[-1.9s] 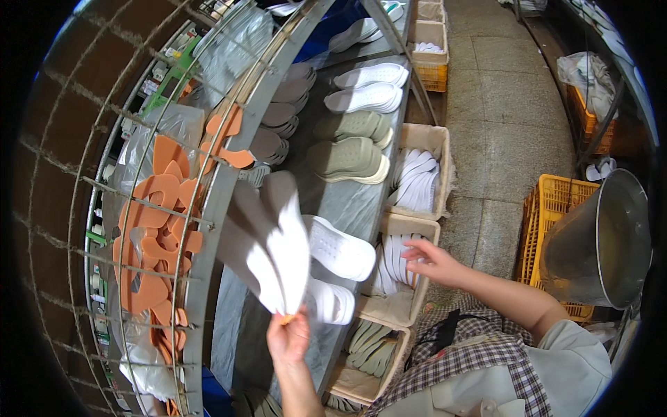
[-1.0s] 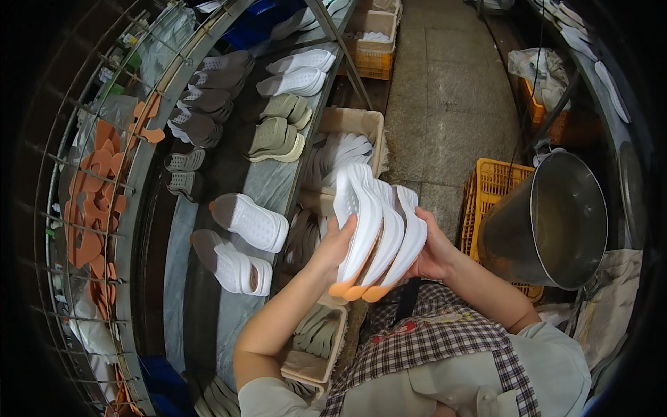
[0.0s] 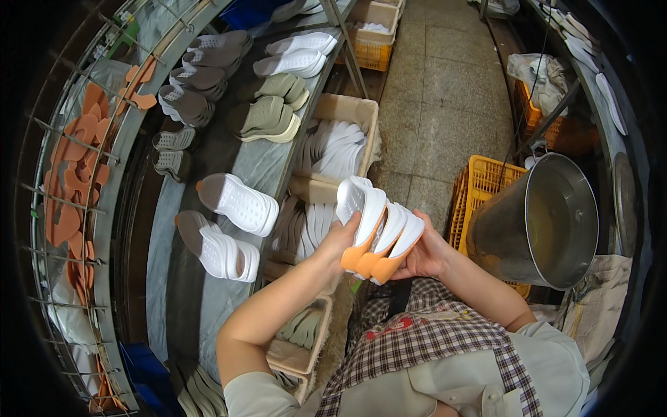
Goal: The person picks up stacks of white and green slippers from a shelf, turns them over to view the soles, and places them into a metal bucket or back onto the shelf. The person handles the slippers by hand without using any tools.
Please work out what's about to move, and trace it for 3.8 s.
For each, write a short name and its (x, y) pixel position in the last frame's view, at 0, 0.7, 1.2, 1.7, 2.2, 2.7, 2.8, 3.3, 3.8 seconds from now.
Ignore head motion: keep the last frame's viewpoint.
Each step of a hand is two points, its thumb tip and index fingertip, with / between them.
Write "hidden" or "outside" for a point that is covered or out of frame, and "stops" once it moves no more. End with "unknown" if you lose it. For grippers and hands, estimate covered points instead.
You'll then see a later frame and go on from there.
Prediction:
stack of three white soles with orange tread: (378, 229) (380, 231) (381, 231) (362, 209) (344, 193) (346, 191) (351, 193) (359, 197) (371, 223)
left hand: (358, 213)/(365, 216) (358, 213)/(368, 222) (358, 211)/(367, 221) (351, 207)/(358, 200) unknown

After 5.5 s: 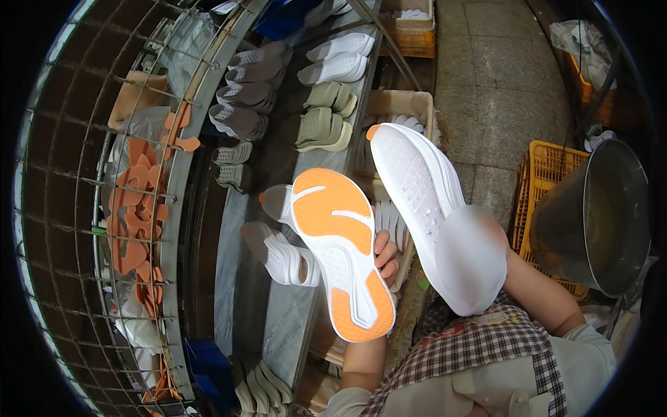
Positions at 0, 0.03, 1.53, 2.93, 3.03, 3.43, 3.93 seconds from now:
stack of three white soles with orange tread: (429, 208) (430, 209) (432, 228) (448, 200) (443, 206) (436, 239) (481, 258)
stack of two white soles with orange tread: (281, 256) (281, 256) (281, 256) (317, 283) (323, 287) (378, 258) (436, 252)
left hand: (337, 243)/(376, 211) (337, 243)/(376, 210) (292, 275)/(278, 275) (317, 305)/(320, 293) (323, 315)/(328, 299) (352, 296)/(373, 275) (402, 194)/(364, 141)
right hand: (478, 219)/(449, 218) (477, 222)/(448, 216) (435, 228)/(427, 212) (471, 188)/(451, 182) (462, 194)/(444, 187) (434, 223)/(424, 202) (484, 223)/(453, 217)

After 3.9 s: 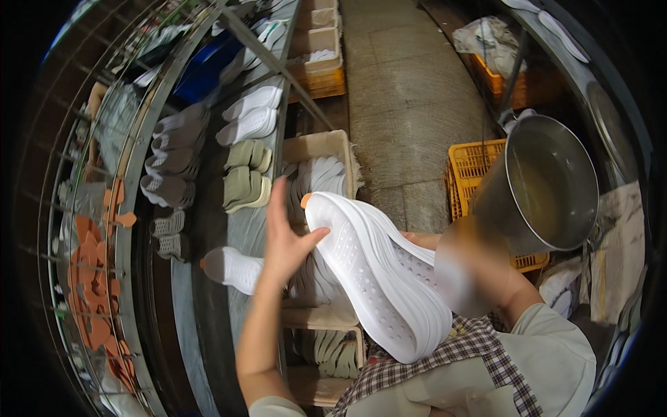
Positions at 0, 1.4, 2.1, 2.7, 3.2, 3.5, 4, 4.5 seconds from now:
stack of three white soles with orange tread: (419, 269) (430, 264) (463, 283) (446, 285) (451, 281) (445, 264) (430, 270) (422, 284)
stack of two white soles with orange tread: (373, 276) (492, 134) (548, 179) (568, 162) (394, 85) (303, 214) (321, 294) (347, 279)
left hand: (325, 233)/(280, 192) (445, 122)/(445, 105) (511, 167)/(518, 149) (526, 123)/(539, 113) (377, 124)/(372, 123) (307, 245)/(302, 245) (303, 290)/(303, 292) (352, 262)/(345, 263)
right hand: (410, 237)/(380, 240) (446, 249)/(428, 253) (491, 282)/(468, 262) (475, 279)/(451, 259) (462, 274)/(446, 257) (465, 245)/(439, 246) (442, 248)/(431, 263) (428, 266)/(428, 284)

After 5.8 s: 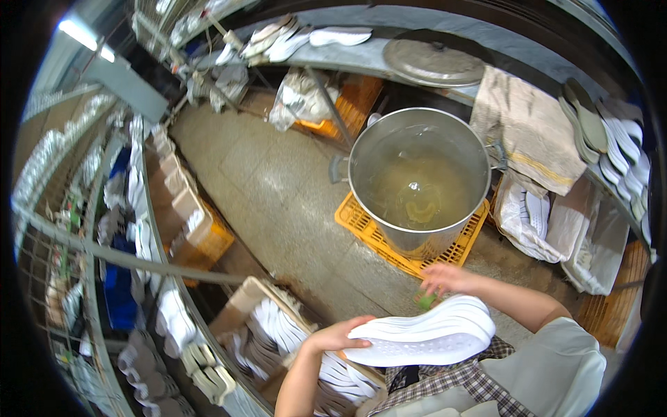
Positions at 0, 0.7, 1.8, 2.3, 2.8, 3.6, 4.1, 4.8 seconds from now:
stack of three white soles with orange tread: (422, 336) (430, 172) (401, 156) (231, 304) (325, 407) (339, 379) (346, 380) (350, 384)
left hand: (371, 345)/(374, 320) (384, 198)/(380, 170) (337, 180)/(340, 153) (255, 344)/(249, 344) (320, 416)/outside (331, 365)/(330, 366) (341, 373)/(330, 374) (338, 385)/(332, 388)
right hand: (434, 286)/(426, 281) (483, 296)/(481, 296) (462, 291)/(461, 292) (432, 300)/(432, 300) (436, 307)/(436, 308) (447, 321)/(448, 321) (440, 322)/(441, 323) (441, 317)/(442, 318)

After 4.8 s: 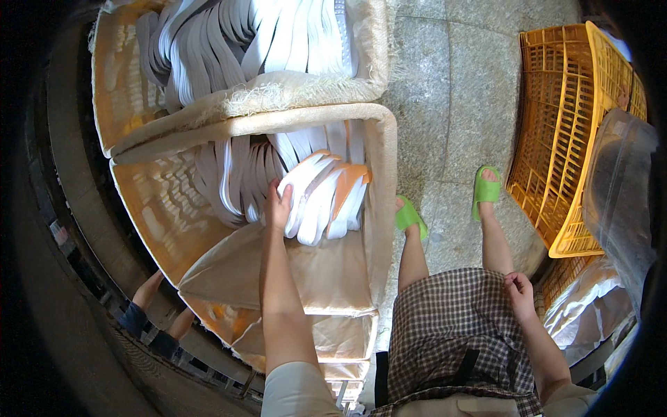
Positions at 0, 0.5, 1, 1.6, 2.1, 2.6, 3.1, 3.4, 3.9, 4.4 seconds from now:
stack of three white soles with orange tread: (307, 196) (314, 199) (310, 198) (313, 220) stops
stack of olive green soles: (48, 271) (48, 271) (48, 271) (48, 271) (48, 271) (48, 271) (38, 273) (47, 246) (50, 307) hidden
left hand: (291, 188)/(278, 179) (289, 200)/(285, 193) (280, 190)/(279, 190) (445, 269)/(398, 242) unknown
right hand: (507, 280)/(506, 281) (515, 273)/(513, 275) (512, 271)/(510, 273) (534, 258)/(531, 261) (545, 301)/(541, 304) (551, 276)/(549, 281) (541, 279)/(536, 280) (546, 290)/(541, 294) (511, 301)/(510, 289) unknown

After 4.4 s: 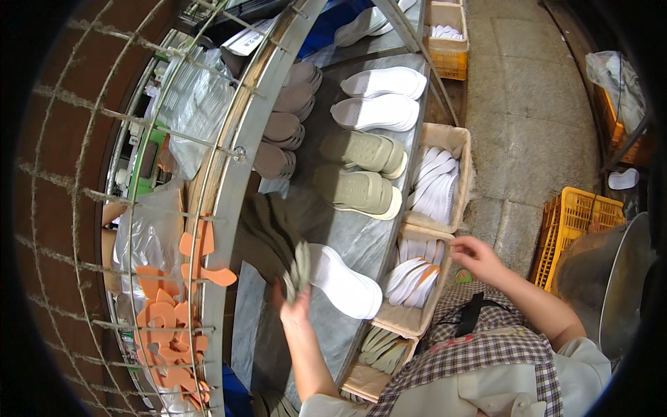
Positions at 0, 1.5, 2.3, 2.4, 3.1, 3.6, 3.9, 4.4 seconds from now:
stack of olive green soles: (275, 242) (481, 204) (487, 205) (486, 204) (478, 165) (470, 172) (469, 174) (475, 186)
left hand: (274, 278)/(279, 267) (428, 211)/(459, 190) (439, 195)/(479, 181) (439, 195)/(479, 181) (467, 200)/(467, 175) (449, 196)/(455, 176) (445, 199)/(445, 176) (454, 214)/(452, 187)
right hand: (454, 258)/(450, 247) (517, 235)/(527, 182) (521, 218)/(516, 187) (520, 217)/(515, 187) (508, 250)/(531, 185) (501, 254)/(537, 180) (500, 249)/(537, 176) (503, 232)/(539, 167)

